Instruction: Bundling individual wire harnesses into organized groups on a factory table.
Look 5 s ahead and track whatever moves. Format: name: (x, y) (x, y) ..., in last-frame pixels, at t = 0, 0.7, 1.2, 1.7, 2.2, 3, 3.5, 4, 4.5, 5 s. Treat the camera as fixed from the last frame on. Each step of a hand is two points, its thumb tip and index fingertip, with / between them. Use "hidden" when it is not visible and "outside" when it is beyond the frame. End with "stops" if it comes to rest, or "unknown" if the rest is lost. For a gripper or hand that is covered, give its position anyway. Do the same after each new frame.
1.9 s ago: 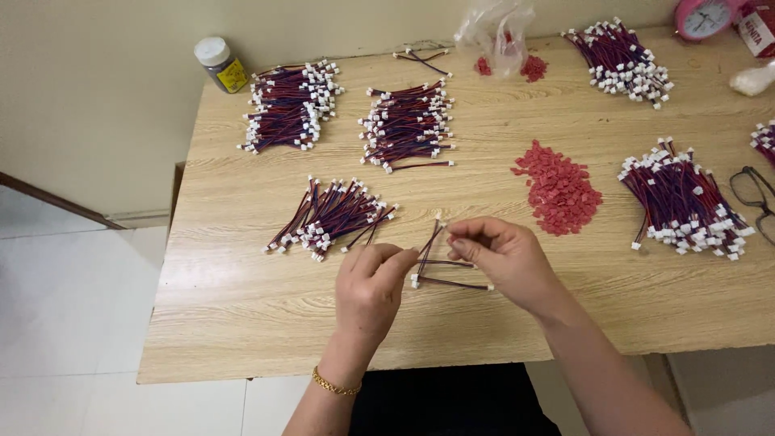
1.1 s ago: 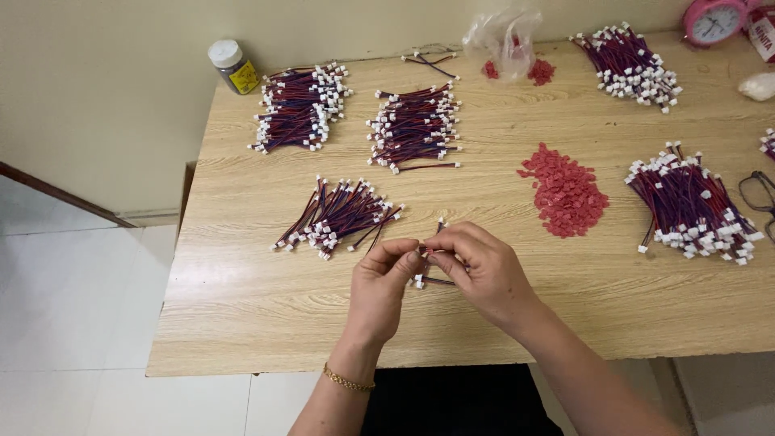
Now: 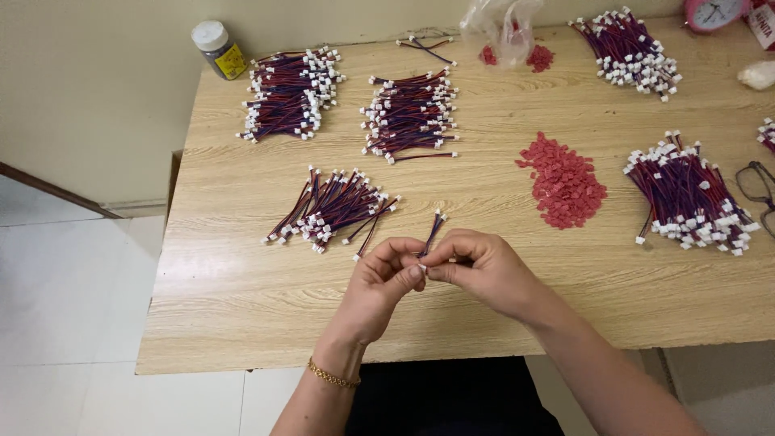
red and blue wire harness: (441, 262) (321, 204) hidden hidden hidden hidden hidden hidden hidden hidden
red and blue wire harness: (443, 254) (443, 254) (438, 253) (421, 215) (460, 231) (442, 254) (453, 248) (449, 246) (451, 248) (441, 260)
left hand: (422, 269)/(421, 246) (327, 221)/(326, 211) (410, 259)/(404, 247) (408, 247)/(402, 235) (405, 247)/(402, 229) (413, 256)/(408, 233) (410, 254)/(407, 234) (412, 250)/(404, 233) (414, 252)/(408, 237) (416, 260)/(411, 241)
right hand: (423, 273)/(420, 264) (534, 176)/(541, 173) (526, 168)/(536, 167) (456, 228)/(452, 221) (420, 253)/(415, 244) (421, 259)/(418, 252) (428, 251)/(429, 244) (431, 253)/(429, 241) (429, 253)/(423, 243) (417, 264)/(413, 252)

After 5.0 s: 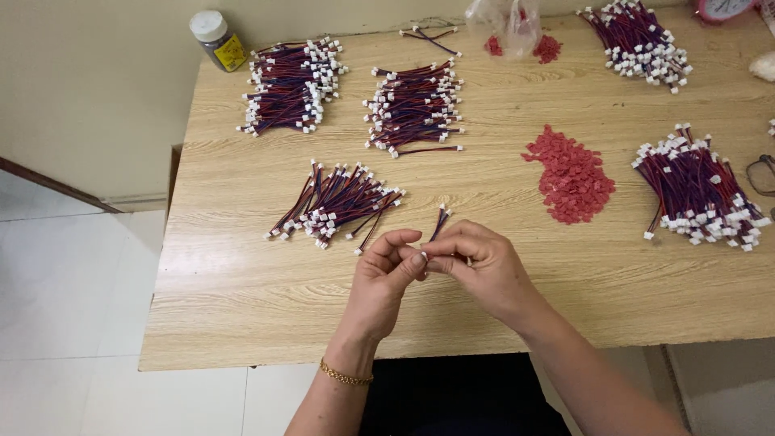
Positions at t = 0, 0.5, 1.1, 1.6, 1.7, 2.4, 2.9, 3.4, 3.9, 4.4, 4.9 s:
red and blue wire harness: (448, 257) (449, 262) (426, 223) hidden hidden hidden hidden hidden hidden hidden hidden
red and blue wire harness: (435, 233) (435, 233) (435, 233) (435, 233) (435, 233) (433, 222) (437, 227) (447, 219) (464, 232) (448, 246) (449, 253)
left hand: (422, 256)/(417, 236) (423, 264)/(417, 234) (400, 237)/(399, 222) (372, 235)/(373, 220) (412, 253)/(412, 249) (407, 246)/(403, 238) (411, 239)/(405, 228) (410, 240)/(405, 224) (413, 242)/(412, 229) (419, 247)/(409, 224) (418, 254)/(411, 230)
right hand: (424, 261)/(420, 249) (430, 270)/(420, 256) (475, 220)/(451, 209) (520, 152)/(525, 150) (527, 149)/(527, 152) (474, 220)/(468, 209) (452, 238)/(451, 221) (455, 236)/(446, 221) (428, 261)/(427, 242) (428, 251)/(425, 243) (425, 258)/(416, 247)

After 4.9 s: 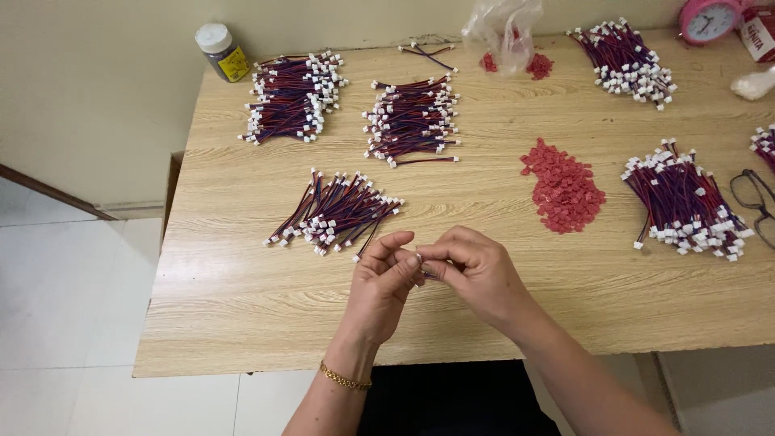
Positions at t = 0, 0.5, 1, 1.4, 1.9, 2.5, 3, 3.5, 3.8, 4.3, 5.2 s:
red and blue wire harness: (446, 259) (440, 269) (326, 209) hidden hidden hidden hidden hidden hidden hidden hidden
red and blue wire harness: (453, 277) (453, 277) (453, 277) (456, 274) (450, 260) (443, 232) (438, 247) (438, 256) (439, 255) (435, 258) (434, 267)
left hand: (416, 260)/(409, 236) (425, 277)/(421, 249) (324, 226)/(325, 219) (426, 282)/(420, 259) (419, 268)/(414, 259) (398, 241)/(399, 231) (405, 250)/(398, 232) (408, 255)/(405, 240) (404, 256)/(399, 239) (402, 256)/(395, 237) (412, 264)/(401, 237)
right hand: (423, 263)/(415, 252) (420, 276)/(418, 268) (522, 178)/(525, 166) (519, 168)/(525, 166) (478, 204)/(471, 201) (419, 250)/(414, 234) (413, 253)/(414, 249) (414, 258)/(411, 249) (416, 259)/(418, 248) (411, 254)/(406, 249) (424, 269)/(415, 260)

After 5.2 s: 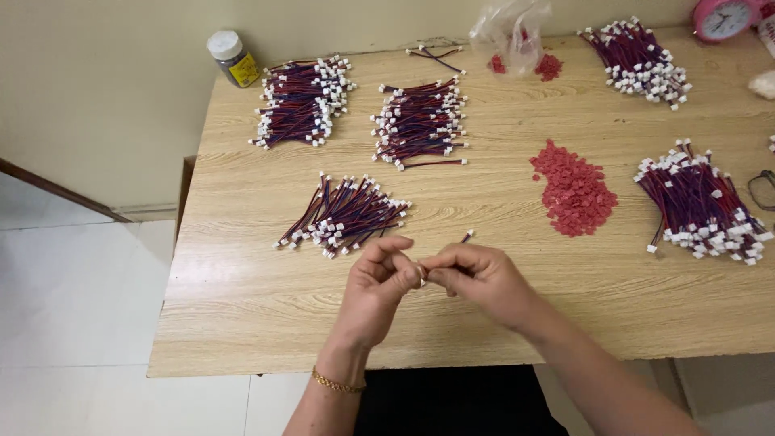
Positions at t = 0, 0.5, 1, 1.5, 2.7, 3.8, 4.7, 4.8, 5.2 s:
red and blue wire harness: (441, 274) (428, 240) hidden hidden hidden hidden hidden hidden hidden
red and blue wire harness: (455, 249) (455, 249) (455, 249) (445, 251) (427, 239) (462, 238) (444, 264) stops
left hand: (419, 270)/(408, 243) (408, 248)/(411, 233) (381, 246)/(383, 234) (421, 278)/(417, 269) (411, 255)/(411, 251) (416, 255)/(409, 239) (420, 265)/(410, 241) (419, 265)/(410, 242) (414, 263)/(406, 239)
right hand: (430, 276)/(422, 267) (455, 233)/(444, 231) (530, 175)/(535, 180) (531, 169)/(531, 169) (495, 200)/(498, 198) (431, 259)/(427, 248) (423, 266)/(419, 261) (422, 267)/(419, 260) (418, 265)/(410, 251)

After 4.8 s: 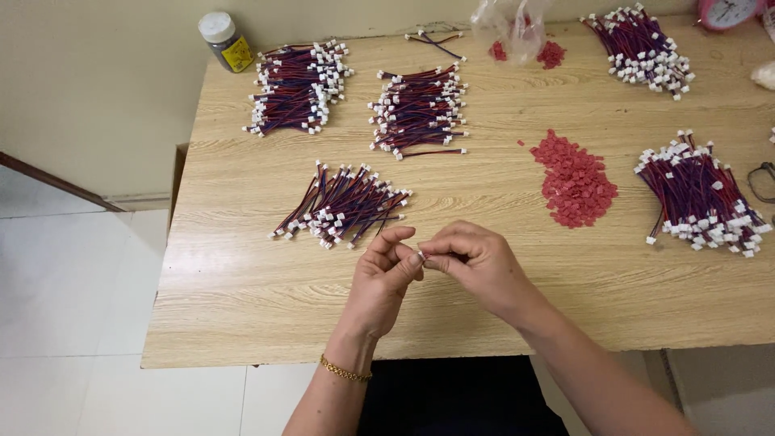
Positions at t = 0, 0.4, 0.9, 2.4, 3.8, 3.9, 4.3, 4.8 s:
red and blue wire harness: (448, 254) (444, 255) (452, 279) hidden hidden hidden hidden hidden
large bundle of wire harnesses: (340, 202) (340, 202) (340, 202) (387, 199) (430, 197) (432, 201) (424, 201) (356, 202)
left hand: (421, 256)/(411, 232) (415, 254)/(408, 229) (438, 290)/(434, 254) (400, 224)/(372, 196) (436, 230)/(394, 168) (441, 232)/(402, 170) (450, 232)/(439, 191) (348, 171)/(343, 170)
right hand: (425, 259)/(422, 251) (420, 256)/(412, 242) (430, 290)/(429, 286) (356, 191)/(368, 202) (416, 212)/(438, 165) (417, 214)/(435, 170) (406, 201)/(421, 145) (485, 175)/(461, 172)

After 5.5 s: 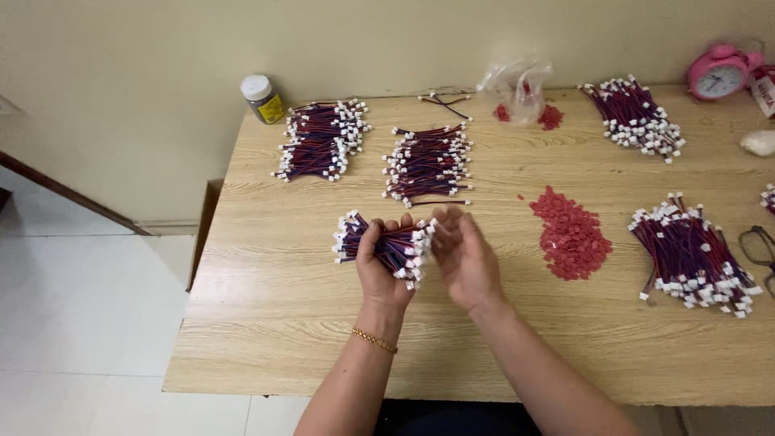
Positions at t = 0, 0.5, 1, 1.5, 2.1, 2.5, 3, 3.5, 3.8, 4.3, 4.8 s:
large bundle of wire harnesses: (386, 246) (384, 249) (410, 254) (427, 292) (419, 281) (419, 282) (450, 385) (404, 311) (381, 300) (388, 301) (380, 295)
small bunch of wire harnesses: hidden hidden hidden hidden hidden hidden hidden hidden (420, 185) (422, 184) (429, 215)
left hand: (376, 225)/(380, 224) (393, 224)/(403, 219) (448, 241)/(438, 241) (458, 303)/(458, 291) (438, 304)/(434, 267) (450, 296)/(450, 278) (458, 380)/(479, 383) (412, 285)/(420, 291) (387, 276)/(390, 283) (400, 279)/(403, 279) (399, 272)/(400, 268)
right hand: (467, 216)/(450, 207) (431, 247)/(427, 215) (480, 232)/(460, 216) (444, 223)/(436, 196) (410, 305)/(411, 233) (415, 301)/(401, 242) (419, 310)/(388, 320) (426, 213)/(419, 181) (411, 198)/(419, 183) (410, 191)/(424, 199) (418, 220)/(419, 211)

